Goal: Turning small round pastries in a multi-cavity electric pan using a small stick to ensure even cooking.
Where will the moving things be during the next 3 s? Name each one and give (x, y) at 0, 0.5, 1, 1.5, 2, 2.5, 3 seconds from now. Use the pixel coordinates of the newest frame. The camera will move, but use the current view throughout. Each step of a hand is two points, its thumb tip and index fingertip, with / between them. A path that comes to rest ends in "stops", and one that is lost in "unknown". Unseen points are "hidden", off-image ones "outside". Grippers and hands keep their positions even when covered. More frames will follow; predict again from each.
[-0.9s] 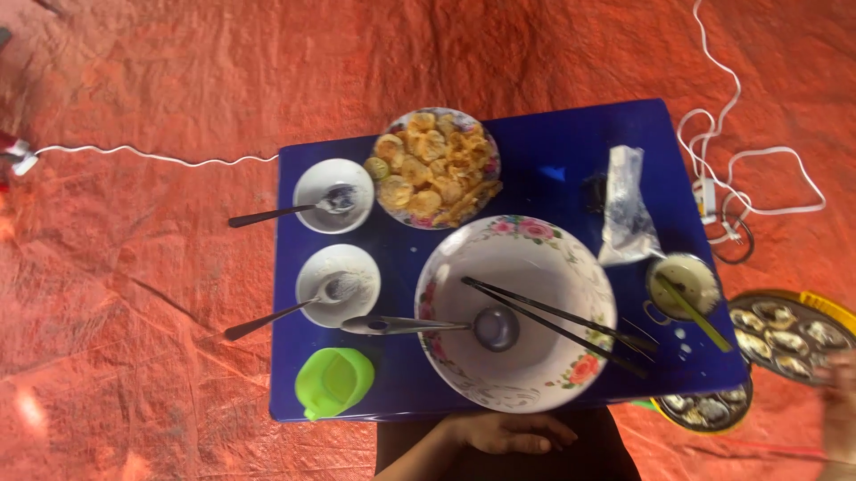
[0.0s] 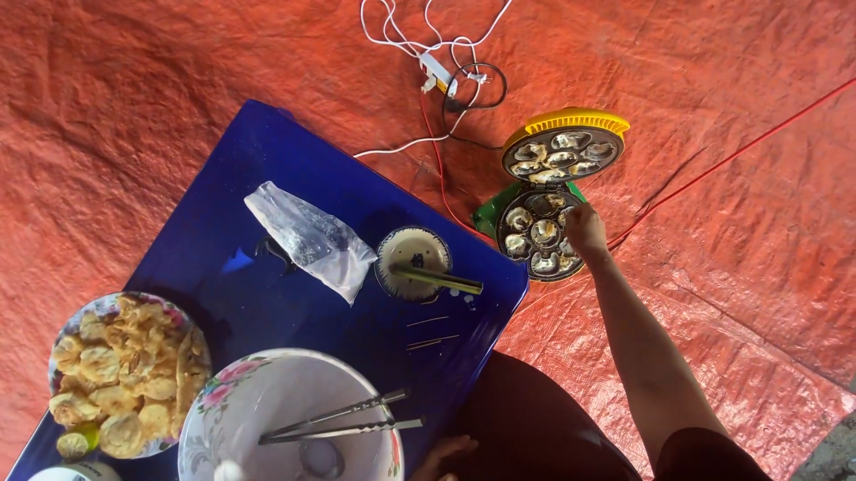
small thin wooden stick: (563, 214) (554, 204) (556, 205) (558, 205) (554, 205) (554, 215) (555, 234)
right hand: (574, 219)/(569, 223) (560, 208)/(557, 206) (567, 203)/(560, 210) (573, 200)/(567, 211) (563, 204)/(558, 208) (562, 216)/(560, 211) (557, 236)/(553, 232)

